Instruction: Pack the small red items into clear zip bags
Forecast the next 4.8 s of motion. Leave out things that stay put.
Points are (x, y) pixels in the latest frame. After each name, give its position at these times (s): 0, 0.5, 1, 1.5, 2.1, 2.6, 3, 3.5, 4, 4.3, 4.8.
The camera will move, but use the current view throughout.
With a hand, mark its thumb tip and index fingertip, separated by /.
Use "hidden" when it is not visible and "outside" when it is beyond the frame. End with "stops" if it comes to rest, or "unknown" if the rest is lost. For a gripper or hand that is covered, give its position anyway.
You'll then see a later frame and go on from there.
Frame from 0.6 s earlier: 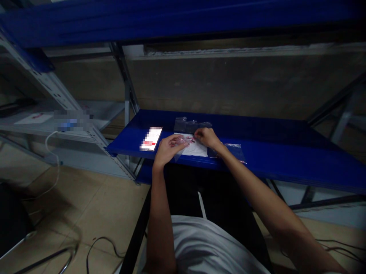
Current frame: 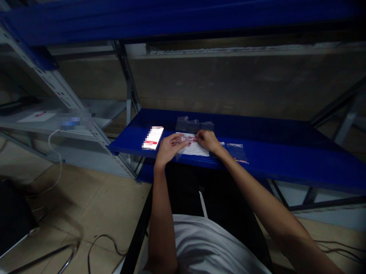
right hand: (197, 139)/(196, 137) (200, 138)/(197, 139) (191, 135)/(189, 137) (200, 132)/(197, 133) (199, 137)/(196, 138) (192, 138)/(190, 139) (197, 133)/(193, 135) (197, 137)/(194, 138) (197, 138)/(194, 140) (198, 138)/(195, 140) (196, 135)/(194, 136)

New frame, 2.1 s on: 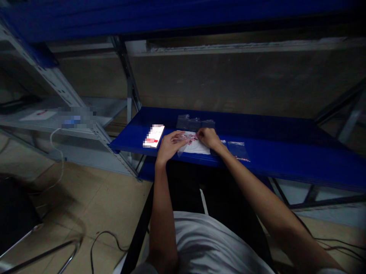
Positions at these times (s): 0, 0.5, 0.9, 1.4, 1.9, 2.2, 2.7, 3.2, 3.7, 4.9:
clear zip bag: (182, 144) (186, 146) (186, 146) (184, 145) (184, 145) (184, 145) (184, 145) (186, 146) (185, 145) (190, 147)
left hand: (189, 140)/(186, 133) (194, 143)/(192, 135) (194, 144)/(192, 137) (191, 142)/(189, 136) (191, 142)/(189, 136) (191, 142)/(189, 136) (192, 143)/(190, 136) (194, 143)/(193, 138) (191, 142)/(190, 136) (196, 143)/(193, 137)
right hand: (200, 135)/(197, 136) (193, 136)/(191, 136) (198, 131)/(194, 133) (198, 135)/(194, 136) (198, 136)/(195, 138) (199, 137)/(195, 138) (197, 133)/(194, 134) (190, 136)/(189, 138) (199, 133)/(195, 133) (194, 138)/(193, 141)

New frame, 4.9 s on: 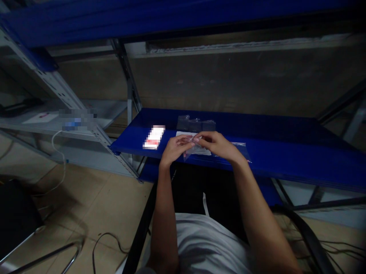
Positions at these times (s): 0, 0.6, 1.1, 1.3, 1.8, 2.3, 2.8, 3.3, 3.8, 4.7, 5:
clear zip bag: (191, 148) (201, 151) (217, 147) (216, 147) (204, 144) (184, 146) (185, 146) (191, 146) (194, 144) (210, 145) (213, 145)
left hand: (196, 144)/(194, 138) (200, 140)/(197, 139) (210, 141)/(204, 142) (209, 140)/(204, 141) (199, 137)/(194, 139) (181, 135)/(181, 135) (183, 135)/(184, 135) (190, 135)/(190, 136) (193, 134)/(193, 135) (202, 136)/(201, 135) (204, 136)/(204, 136)
right hand: (194, 139)/(193, 143) (206, 142)/(206, 142) (219, 139)/(219, 137) (219, 139)/(220, 139) (217, 133)/(215, 134) (197, 136)/(194, 137) (200, 134)/(195, 135) (195, 137)/(194, 139) (200, 135)/(197, 138) (216, 135)/(217, 130) (217, 136)/(217, 138)

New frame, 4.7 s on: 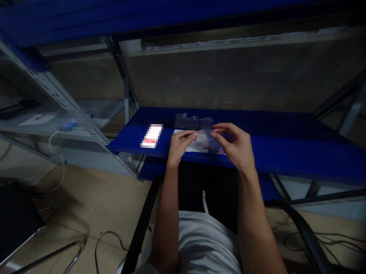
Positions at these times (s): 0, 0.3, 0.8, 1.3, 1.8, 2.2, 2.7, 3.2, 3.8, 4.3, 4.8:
clear zip bag: (206, 142) (209, 142) (214, 142) (215, 141) (215, 142) (214, 142) (213, 142) (213, 143) (213, 144) (211, 147) (214, 147)
left hand: (198, 133)/(198, 133) (201, 134)/(200, 133) (209, 153)/(207, 146) (213, 153)/(212, 149) (215, 154)/(212, 151) (214, 153)/(209, 151) (210, 156)/(210, 146) (207, 135)/(205, 135) (208, 135)/(208, 137) (214, 137)/(212, 138) (214, 138)/(215, 139)
right hand: (212, 133)/(212, 127) (213, 133)/(214, 135) (219, 130)/(220, 133) (220, 129)/(220, 132) (218, 130)/(219, 133) (218, 130)/(219, 133) (217, 131)/(218, 134) (216, 134)/(217, 134) (216, 136)/(218, 137) (212, 140)/(214, 143) (216, 139)/(214, 140)

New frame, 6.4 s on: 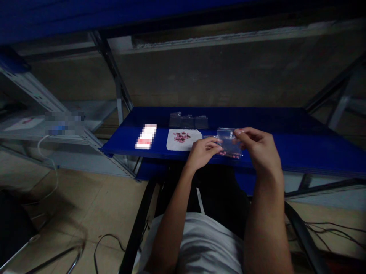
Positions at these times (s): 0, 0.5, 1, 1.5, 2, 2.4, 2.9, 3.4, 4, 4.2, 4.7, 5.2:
clear zip bag: (229, 142) (252, 137) (251, 141) (251, 145) stops
clear zip bag: (198, 122) (198, 122) (198, 122) (198, 122) (198, 122) (198, 122) (203, 121) (210, 120) (206, 141) (202, 140) (193, 138) (189, 139)
left hand: (223, 147)/(225, 141) (243, 143)/(241, 134) (236, 150)/(235, 150) (225, 142)/(228, 141) (194, 134)/(198, 131) (195, 123)/(198, 121) (199, 124)/(200, 123) (208, 124)/(203, 121) (205, 147)/(205, 139) (199, 145)/(197, 133) (201, 142)/(195, 129) (195, 140)/(191, 129)
right hand: (234, 130)/(235, 134) (250, 146)/(257, 139) unknown

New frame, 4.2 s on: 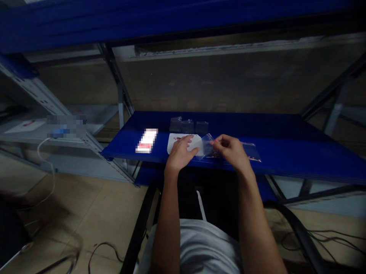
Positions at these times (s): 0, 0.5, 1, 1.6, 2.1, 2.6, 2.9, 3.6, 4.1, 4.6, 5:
clear zip bag: (203, 145) (194, 143) (190, 144) (177, 145) (177, 145) (179, 147) (178, 148) (174, 147) (176, 150) stops
left hand: (200, 150)/(197, 138) (202, 147)/(196, 134) (196, 145)/(191, 134) (183, 148)/(178, 139) (185, 148)/(180, 137) (188, 150)/(188, 141) (187, 149)/(184, 139) (184, 147)/(176, 136) (187, 148)/(183, 138) (186, 146)/(180, 136) (185, 146)/(178, 136)
right hand: (209, 142)/(215, 146) (197, 140)/(200, 148) (196, 142)/(195, 145) (192, 141)/(190, 141) (196, 138)/(193, 139) (186, 143)/(182, 146) (191, 137)/(186, 136) (191, 141)/(188, 142) (184, 139)/(182, 141) (194, 134)/(189, 134) (191, 137)/(187, 138)

